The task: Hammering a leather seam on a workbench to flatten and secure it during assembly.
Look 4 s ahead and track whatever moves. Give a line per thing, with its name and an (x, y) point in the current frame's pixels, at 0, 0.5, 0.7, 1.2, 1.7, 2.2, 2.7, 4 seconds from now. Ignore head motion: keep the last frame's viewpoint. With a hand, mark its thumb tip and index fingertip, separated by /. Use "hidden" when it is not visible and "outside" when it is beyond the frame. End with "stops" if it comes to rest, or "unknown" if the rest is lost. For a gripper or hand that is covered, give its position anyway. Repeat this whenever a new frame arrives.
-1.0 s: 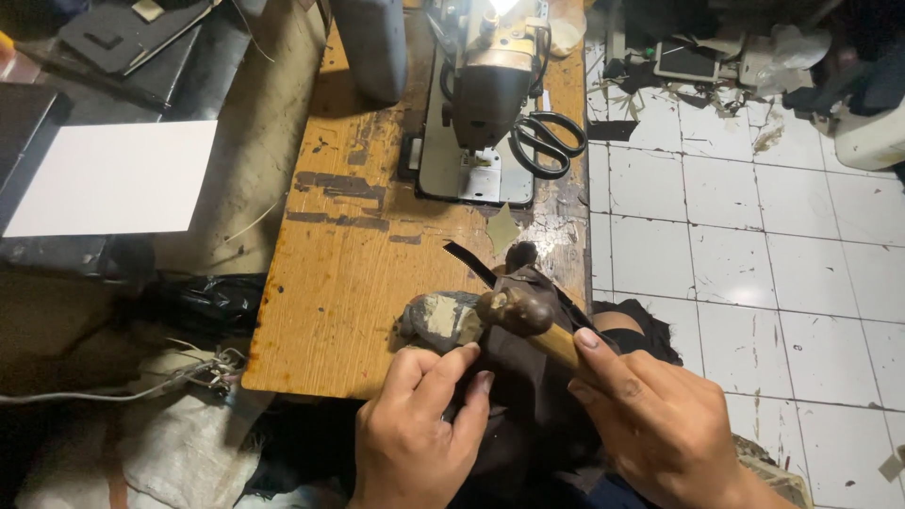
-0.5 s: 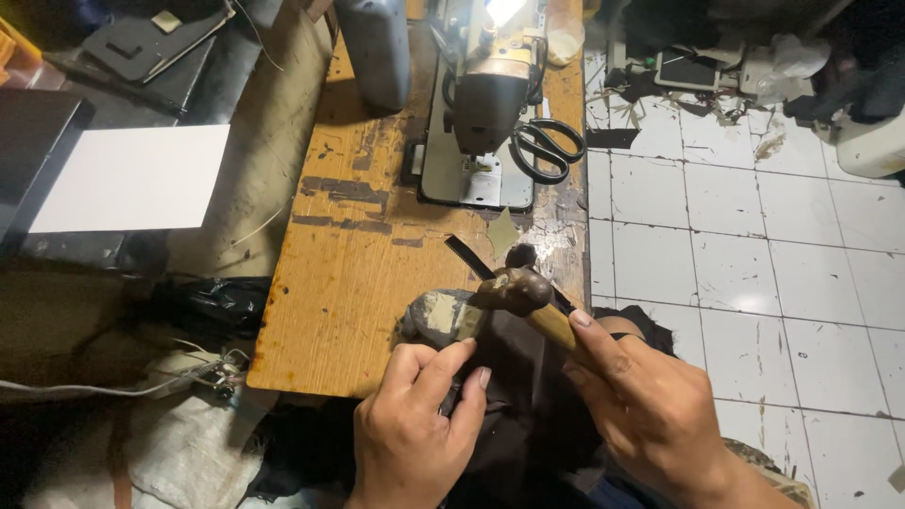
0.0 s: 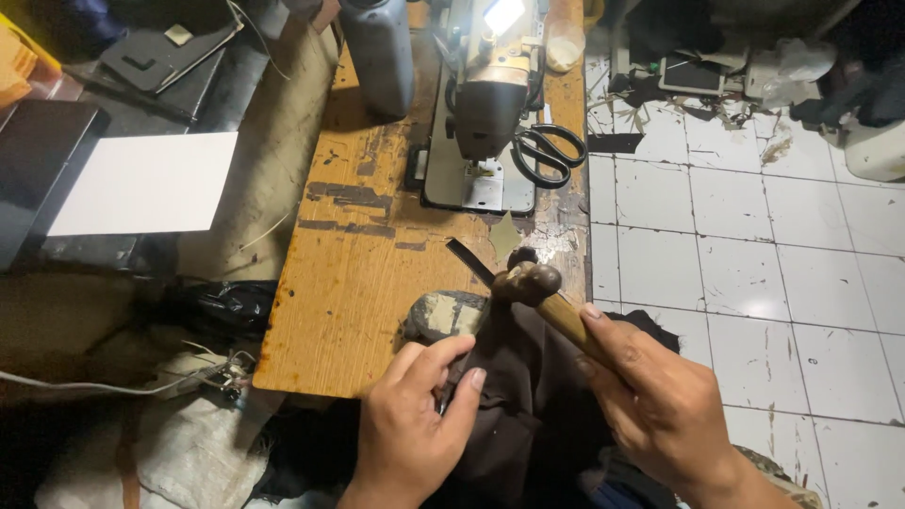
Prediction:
wooden-handled hammer: (552, 304) (540, 307) (535, 309) (529, 327) (527, 328) (542, 312) stops
left hand: (475, 372)/(472, 341) (486, 361)/(477, 333) (485, 359)/(477, 330) (483, 370)/(471, 342) (481, 364)/(474, 339) (492, 339)/(484, 321) (500, 400)/(451, 347) (482, 362)/(474, 336)
right hand: (587, 366)/(587, 314) (586, 364)/(586, 317) (578, 364)/(579, 317) (569, 374)/(568, 324) (570, 376)/(568, 330) (581, 369)/(586, 322) (577, 361)/(576, 314) (577, 361)/(578, 317)

